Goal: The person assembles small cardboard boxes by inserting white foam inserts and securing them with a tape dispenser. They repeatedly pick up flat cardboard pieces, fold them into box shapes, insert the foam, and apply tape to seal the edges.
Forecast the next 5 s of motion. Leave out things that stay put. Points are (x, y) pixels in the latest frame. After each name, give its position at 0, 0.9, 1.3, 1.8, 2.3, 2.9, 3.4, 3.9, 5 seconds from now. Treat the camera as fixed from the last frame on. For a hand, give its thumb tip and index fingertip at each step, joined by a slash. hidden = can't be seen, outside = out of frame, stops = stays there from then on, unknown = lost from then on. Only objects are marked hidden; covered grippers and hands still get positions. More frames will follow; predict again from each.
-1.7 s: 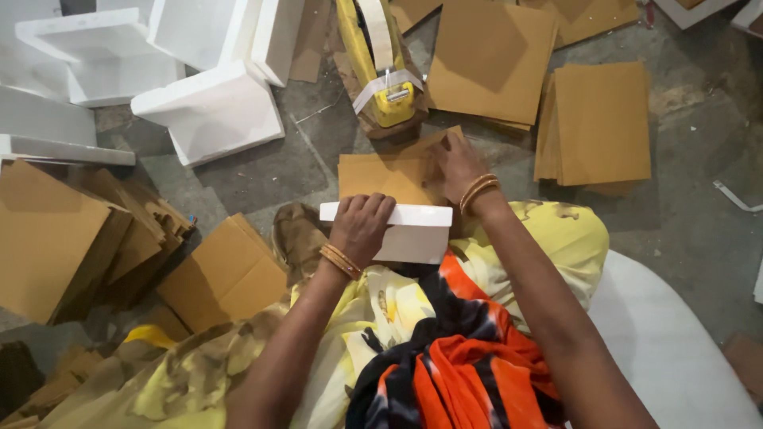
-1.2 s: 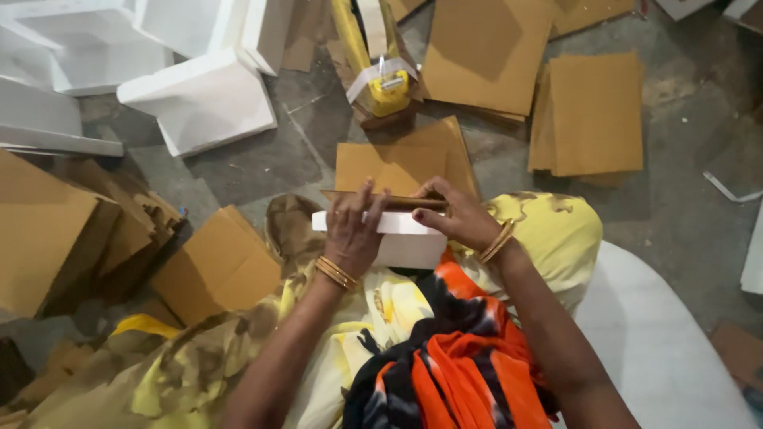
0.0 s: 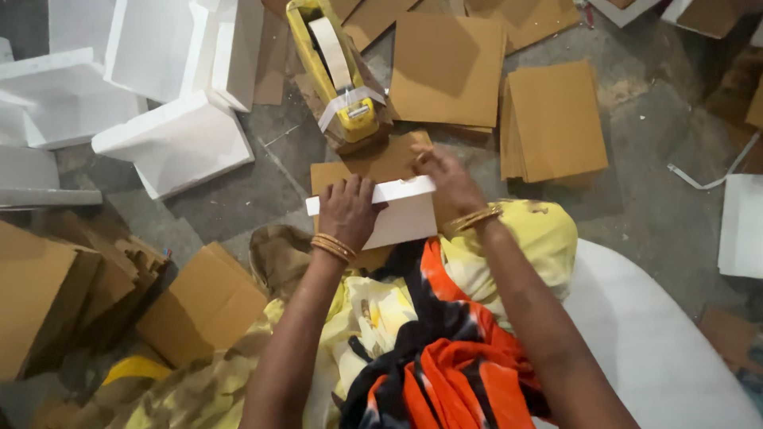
white L-shaped foam insert: (381, 209) (386, 205) (385, 207) (385, 202) (383, 204) (381, 194) (378, 195) (378, 192) (339, 189)
small creased brown cardboard sheet: (558, 119) (566, 116) (556, 123) (558, 111) (552, 120) (378, 225) (380, 228) (383, 222) (349, 214)
left hand: (386, 205)/(370, 184) (389, 202)/(374, 183) (390, 204)/(375, 184) (388, 199)/(373, 180) (383, 200)/(372, 175) (375, 194)/(381, 170) (373, 207)/(370, 182) (376, 209)/(367, 176) (349, 183)/(348, 169)
right hand: (418, 161)/(415, 152) (532, 135)/(561, 117) (523, 129)/(559, 118) (521, 108)/(554, 104) (550, 123)/(553, 86) (399, 253)/(375, 234) (407, 236)/(393, 223) (447, 160)/(429, 138) (373, 136)/(375, 135)

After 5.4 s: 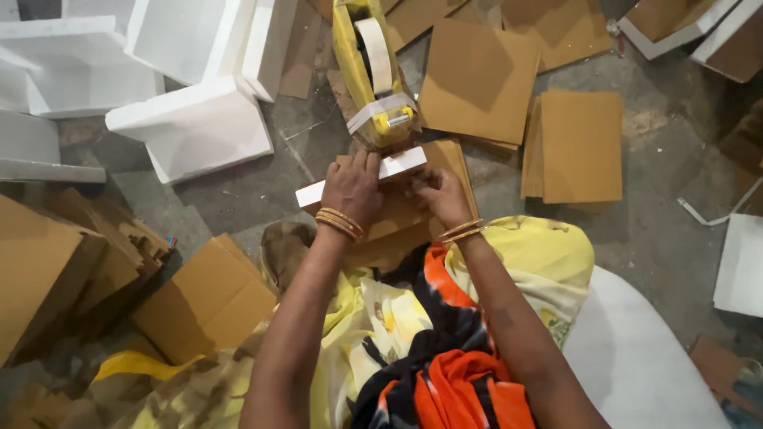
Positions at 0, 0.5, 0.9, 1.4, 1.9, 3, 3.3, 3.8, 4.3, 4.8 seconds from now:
white L-shaped foam insert: (364, 179) (365, 185) (366, 190) (383, 212) (387, 200) (433, 160) (431, 154) (434, 161) (437, 178) (440, 205)
small creased brown cardboard sheet: (379, 209) (383, 213) (380, 219) (391, 238) (396, 230) (436, 196) (441, 189) (434, 202) (431, 214) (436, 234)
left hand: (372, 187)/(373, 164) (373, 183)/(377, 169) (377, 191)/(381, 176) (393, 213)/(400, 194) (397, 206)/(401, 186) (396, 181)/(394, 160) (395, 189)/(388, 155) (403, 190)/(391, 166) (394, 196)/(389, 172) (405, 216)/(387, 197)
right hand: (414, 182)/(415, 181) (437, 165)/(435, 128) (400, 155)/(407, 96) (425, 187)/(422, 151) (440, 217)/(440, 185) (404, 198)/(399, 190) (408, 196)/(403, 189) (429, 168)/(439, 151) (400, 158)/(406, 96) (407, 193)/(409, 179)

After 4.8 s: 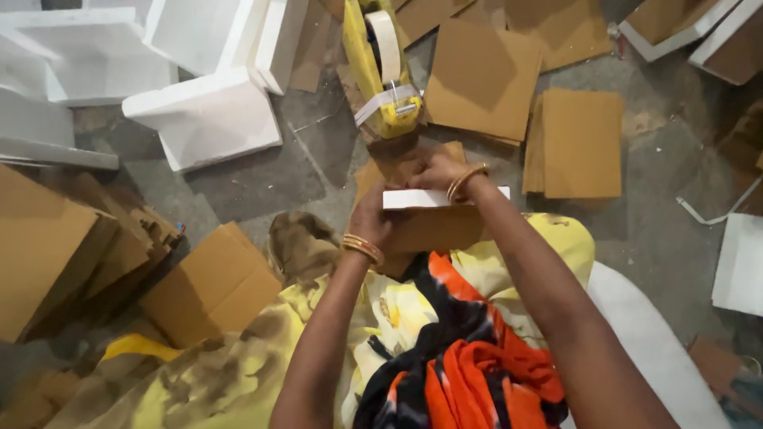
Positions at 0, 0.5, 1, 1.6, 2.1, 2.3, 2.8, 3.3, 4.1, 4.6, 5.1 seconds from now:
white L-shaped foam insert: (444, 198) (444, 197) (391, 164) (364, 188) (364, 170) (363, 170) (365, 173) (367, 182) (426, 185) (438, 180) (452, 148)
small creased brown cardboard sheet: (439, 226) (434, 227) (409, 192) (378, 217) (378, 203) (379, 201) (381, 204) (383, 212) (421, 217) (433, 213) (448, 185)
left hand: (408, 207)/(392, 189) (403, 207)/(390, 188) (386, 179)/(379, 150) (383, 184)/(386, 156) (394, 166)/(387, 150) (385, 169)/(389, 145) (380, 172)/(392, 147) (388, 180)/(397, 156) (393, 199)/(398, 173) (377, 192)/(387, 173) (403, 168)/(402, 147)
right hand: (411, 186)/(412, 173) (416, 215)/(414, 182) (429, 214)/(426, 199) (405, 86)/(403, 99) (414, 184)/(412, 181) (420, 178)/(424, 177) (429, 152)/(429, 116) (409, 151)/(417, 101) (471, 201)/(459, 175) (414, 91)/(410, 97) (412, 183)/(409, 177)

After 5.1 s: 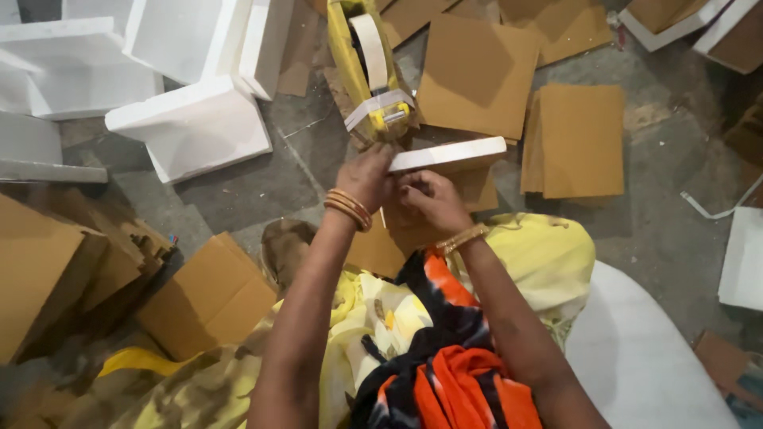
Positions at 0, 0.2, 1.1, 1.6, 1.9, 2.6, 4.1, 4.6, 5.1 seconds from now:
white L-shaped foam insert: (444, 155) (438, 146) (442, 157) (450, 199) (447, 203) (437, 196) hidden hidden hidden
small creased brown cardboard sheet: (441, 192) (444, 182) (444, 196) (444, 232) (444, 234) (438, 229) hidden hidden hidden
white L-shaped foam insert: (195, 127) (195, 127) (195, 127) (195, 127) (195, 127) (195, 127) (381, 177) (399, 237) (395, 233)
large brown cardboard sheet: hidden hidden hidden hidden hidden hidden (390, 247) (400, 186) (405, 193)
left hand: (395, 177)/(393, 156) (395, 186)/(390, 153) (382, 190)/(386, 158) (386, 226)/(392, 200) (395, 224)/(387, 203) (391, 223)/(386, 197) (367, 208)/(358, 197) (341, 196)/(341, 187) (365, 230)/(352, 196)
right hand: (405, 192)/(402, 185) (409, 192)/(405, 185) (393, 145)/(404, 93) (403, 195)/(409, 146) (406, 201)/(404, 186) (473, 206)/(461, 178) (447, 181)/(449, 151) (449, 238)/(447, 211) (447, 227)/(444, 198)

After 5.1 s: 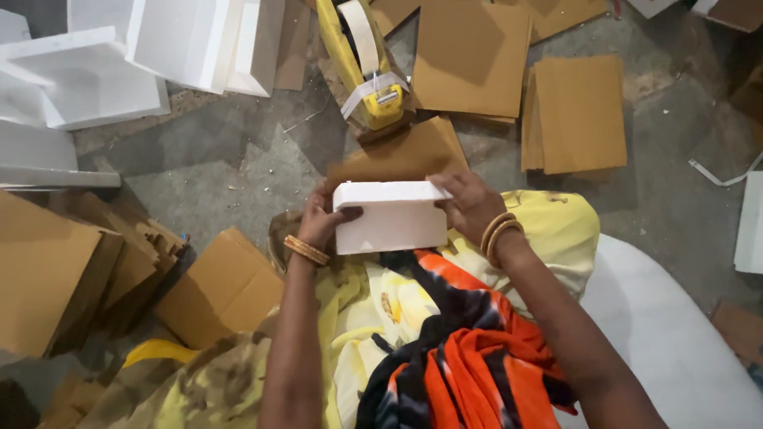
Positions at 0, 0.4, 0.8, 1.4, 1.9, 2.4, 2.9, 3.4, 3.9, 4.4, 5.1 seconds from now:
white L-shaped foam insert: (390, 213) (399, 210) (407, 190) (401, 185) (399, 180) (415, 177) (418, 174) (415, 175) (410, 165) (407, 168) (403, 163)
large brown cardboard sheet: (387, 167) (401, 177) (409, 155) (422, 151) (440, 126) hidden hidden hidden hidden hidden hidden
small creased brown cardboard sheet: (581, 113) (581, 113) (581, 113) (581, 113) (581, 113) (585, 113) (581, 115) (622, 72) (411, 187) (408, 198) (411, 191)
left hand: (360, 212)/(346, 180) (366, 209)/(353, 184) (380, 195)/(340, 161) (374, 188)/(355, 166) (379, 187)/(356, 149) (420, 176)/(405, 150) (419, 173)/(404, 148) (422, 164)/(403, 147) (396, 150)/(396, 146) (413, 172)/(406, 154) (403, 177)/(390, 151)
right hand: (440, 204)/(435, 174) (433, 203)/(438, 172) (435, 186)/(450, 123) (437, 171)/(444, 143) (437, 165)/(443, 136) (527, 123)/(553, 109) (571, 108)/(586, 99) (598, 123)/(614, 99) (427, 224)/(411, 203) (423, 233)/(398, 213) (468, 171)/(469, 148)

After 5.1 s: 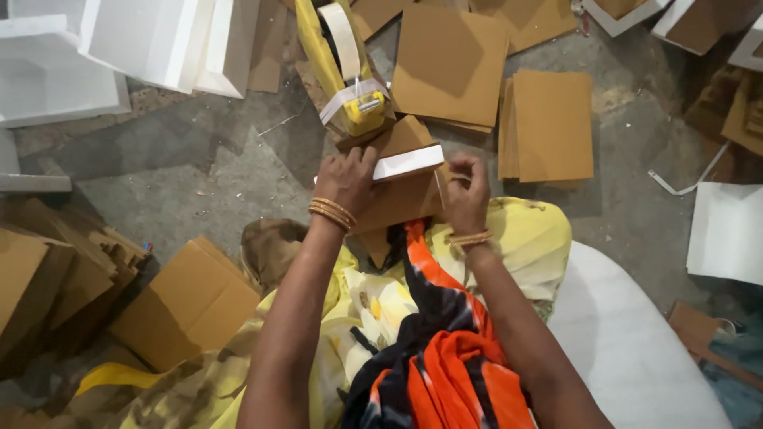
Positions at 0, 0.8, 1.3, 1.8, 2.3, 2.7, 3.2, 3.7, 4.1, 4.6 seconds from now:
white L-shaped foam insert: (381, 169) (347, 169) (347, 169) (348, 165) (351, 168) (352, 174) (363, 194) (374, 179) (409, 161) (417, 147)
small creased brown cardboard sheet: (391, 199) (366, 198) (363, 197) (364, 193) (368, 194) (364, 199) (371, 219) (384, 213) (415, 193) (413, 182)
left hand: (382, 184)/(369, 157) (346, 181)/(338, 160) (349, 179)/(338, 156) (346, 180)/(341, 159) (346, 185)/(344, 157) (353, 184)/(347, 163) (362, 200)/(364, 180) (369, 187)/(370, 162) (358, 191)/(363, 161) (366, 178)/(366, 151)
right hand: (447, 179)/(448, 156) (415, 113)/(405, 105) (393, 161)/(392, 161) (395, 171)/(401, 157) (399, 130)/(396, 95) (380, 135)/(376, 95) (400, 173)/(394, 145) (430, 185)/(417, 156) (453, 129)/(435, 106) (390, 161)/(388, 161)

